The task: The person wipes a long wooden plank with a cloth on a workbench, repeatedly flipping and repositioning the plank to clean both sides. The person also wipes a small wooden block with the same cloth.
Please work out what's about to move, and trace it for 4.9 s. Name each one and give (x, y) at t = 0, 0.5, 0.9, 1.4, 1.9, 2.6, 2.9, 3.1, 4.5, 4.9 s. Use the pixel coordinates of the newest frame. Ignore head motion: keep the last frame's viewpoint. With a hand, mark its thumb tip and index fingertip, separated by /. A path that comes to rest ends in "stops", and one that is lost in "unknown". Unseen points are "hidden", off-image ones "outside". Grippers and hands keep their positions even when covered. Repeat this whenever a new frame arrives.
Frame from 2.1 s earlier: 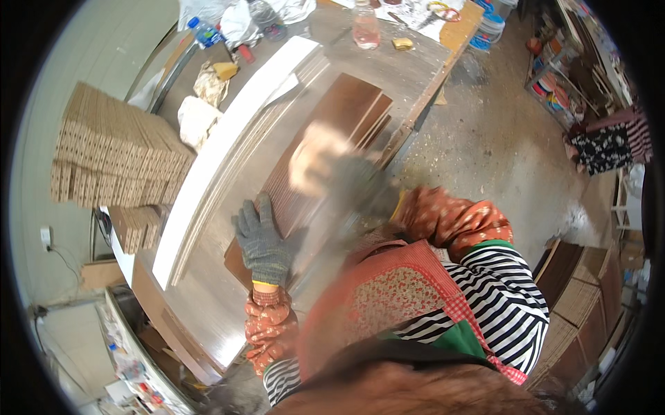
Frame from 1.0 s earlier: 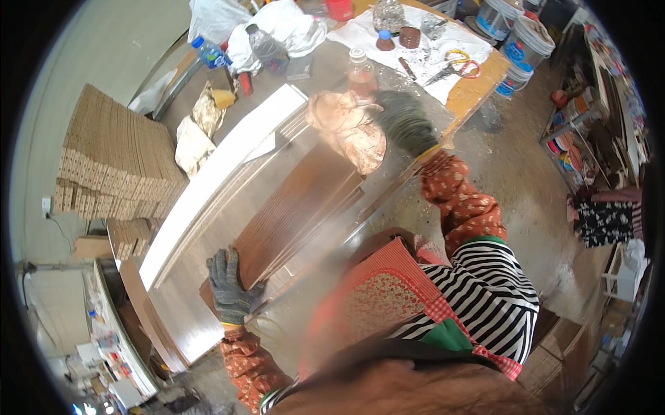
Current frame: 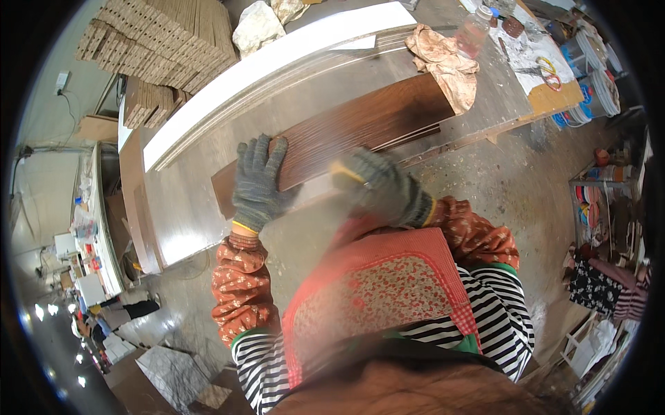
small yellow sanding block: (347, 173) (399, 140) (371, 142) (385, 134) (424, 119) (458, 110) (469, 96) (492, 73) (449, 87) (463, 132)
left hand: (296, 184)/(284, 140) (295, 183)/(287, 139) (290, 186)/(284, 139) (280, 189)/(279, 143) (282, 189)/(278, 145) (314, 187)/(293, 139) (418, 177)/(429, 130) (436, 162)/(446, 124) (430, 135)/(425, 88) (427, 137)/(420, 90)
right hand: (348, 194)/(338, 175) (399, 163)/(393, 145) (398, 158)/(394, 135) (405, 158)/(401, 133) (453, 138)/(437, 120) (466, 126)/(461, 108) (472, 111)/(473, 93) (492, 78)/(500, 59) (466, 92)/(459, 74) (479, 138)/(468, 111)

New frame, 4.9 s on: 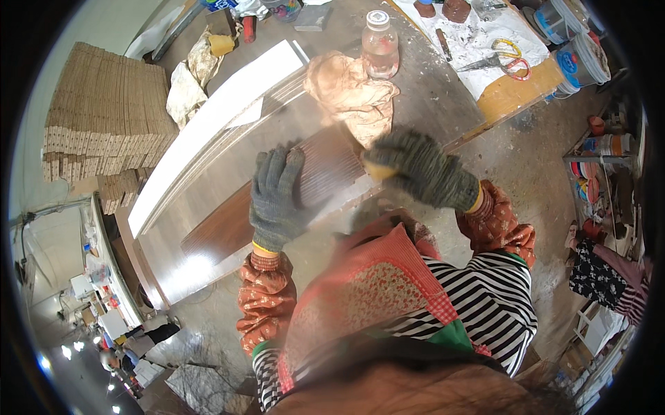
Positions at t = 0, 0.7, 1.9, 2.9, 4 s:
stained peach cloth: (352, 94) (335, 91) (363, 170) (198, 267) (192, 258)
small yellow sanding block: (379, 169) (455, 54) stops
left hand: (326, 193)/(301, 153) (322, 191)/(298, 150) (344, 204)/(312, 162) (209, 268)/(193, 265) (193, 264)/(182, 243)
right hand: (390, 179)/(373, 151) (343, 106)/(321, 86) (372, 190)/(373, 145) (320, 182)/(278, 146) (212, 269)/(188, 242)

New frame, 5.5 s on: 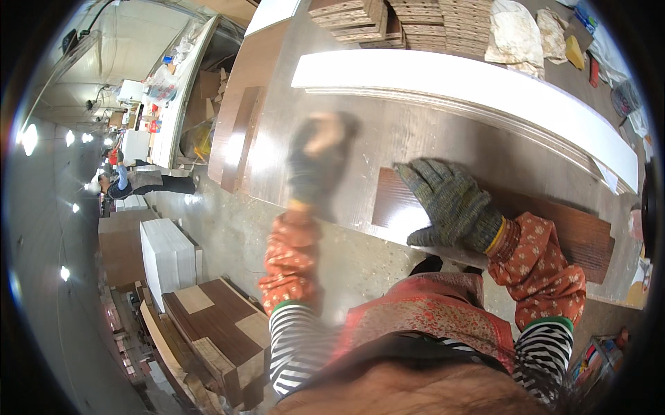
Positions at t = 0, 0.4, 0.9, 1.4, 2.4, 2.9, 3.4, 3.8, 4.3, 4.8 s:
stained peach cloth: (324, 133) (251, 171) (239, 210) (487, 181) (623, 225) stops
long brown wooden plank: (509, 213) (509, 213) (509, 213) (509, 213) (509, 213) (508, 204) (499, 200) (495, 189) (429, 129) (407, 142)
left hand: (324, 144)/(320, 127) (255, 167)/(255, 170) (243, 212)/(241, 199) (457, 246)/(471, 189) (507, 253)/(540, 213) (506, 259)/(544, 228) (490, 236)/(526, 239) (481, 227)/(515, 215) (499, 273)/(525, 261) (398, 253)/(393, 232)
right hand: (413, 239)/(406, 167) (413, 239)/(405, 170) (405, 238)/(404, 167) (495, 223)/(500, 195) (632, 230)/(643, 218) (606, 254)/(633, 214) (594, 264)/(599, 237) (591, 271)/(598, 246) (562, 242)/(570, 221) (550, 245)/(548, 235)

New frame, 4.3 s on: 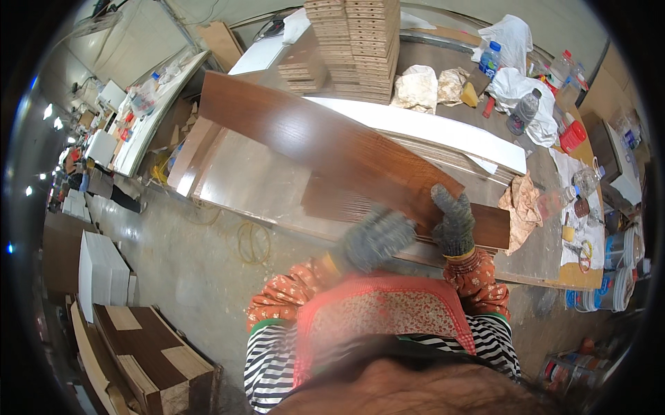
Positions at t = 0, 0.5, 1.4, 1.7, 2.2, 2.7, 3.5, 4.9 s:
small yellow sanding block: (568, 232) (568, 232) (568, 232) (568, 232) (558, 230) (574, 228) (358, 205) (321, 201)
long brown wooden plank: (332, 145) (316, 152) (268, 187) (277, 163) (259, 163) (311, 164) (229, 185) (229, 206)
left hand: (389, 243)/(406, 225) (302, 219)/(300, 203) (257, 217)/(249, 197) (288, 178)/(275, 155) (323, 159)/(322, 140) (435, 206)/(441, 208) (282, 193)/(281, 170) (234, 205)/(230, 183)
right hand: (432, 202)/(432, 183) (420, 204)/(404, 183) (376, 214)/(377, 191) (426, 210)/(417, 194) (563, 238)/(570, 222) (575, 239)/(578, 225) (360, 225)/(358, 206) (332, 223)/(322, 199)

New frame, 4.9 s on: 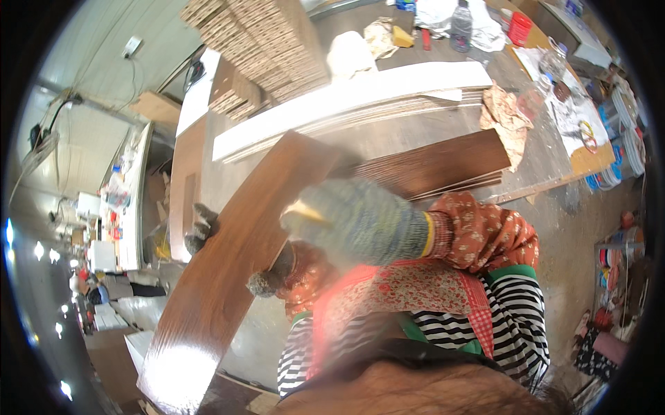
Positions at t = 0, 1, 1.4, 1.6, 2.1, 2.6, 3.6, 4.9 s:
stained peach cloth: (506, 121) (500, 121) (504, 111) (485, 96) (312, 197) (353, 195) (337, 251) (343, 198)
small yellow sanding block: (306, 213) (558, 114) stops
long brown wooden plank: (234, 254) (246, 231) (242, 262) (241, 269) (225, 301) (211, 312) (322, 119) (335, 155)
left hand: (233, 254)/(220, 234) (245, 217)/(232, 200) (250, 227)/(233, 207) (265, 215)/(248, 193) (255, 230)/(238, 205) (217, 320)/(194, 289) (333, 170)/(331, 147) (377, 182)/(370, 157)
right hand: (328, 228)/(306, 210) (509, 116)/(515, 92) (506, 108)/(506, 103) (487, 107)/(490, 89) (346, 230)/(305, 191) (343, 179)/(317, 167) (337, 249)/(332, 228) (349, 236)/(336, 214)

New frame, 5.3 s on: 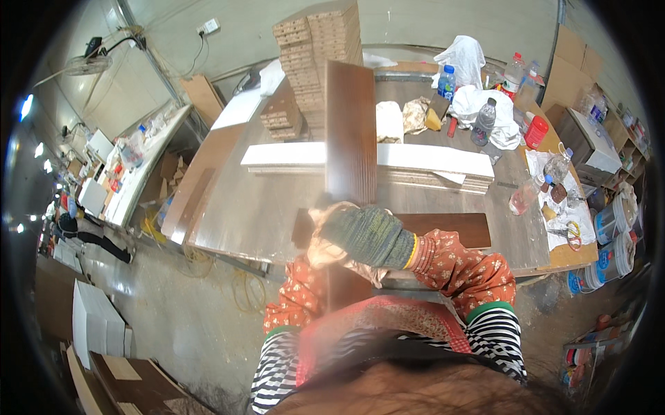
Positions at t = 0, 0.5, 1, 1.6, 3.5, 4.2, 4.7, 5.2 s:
stained peach cloth: (330, 239) (376, 176) (385, 223) (385, 242) (243, 187) (247, 240) (251, 239) (368, 239)
long brown wooden plank: (350, 192) (333, 232) (234, 236) (230, 215) (212, 226) (216, 214) (218, 208) (218, 208)
left hand: (361, 233)/(358, 210) (337, 243)/(348, 222) (251, 256)/(221, 228) (243, 218)/(225, 202) (225, 281)/(236, 278) (227, 284)/(237, 280) (244, 277)/(252, 270) (337, 251)/(340, 214)
right hand: (341, 258)/(326, 228) (385, 158)/(379, 133) (398, 200)/(394, 177) (399, 218)/(394, 197) (244, 181)/(243, 170) (251, 229)/(253, 214) (252, 221)/(252, 211) (376, 228)/(379, 208)

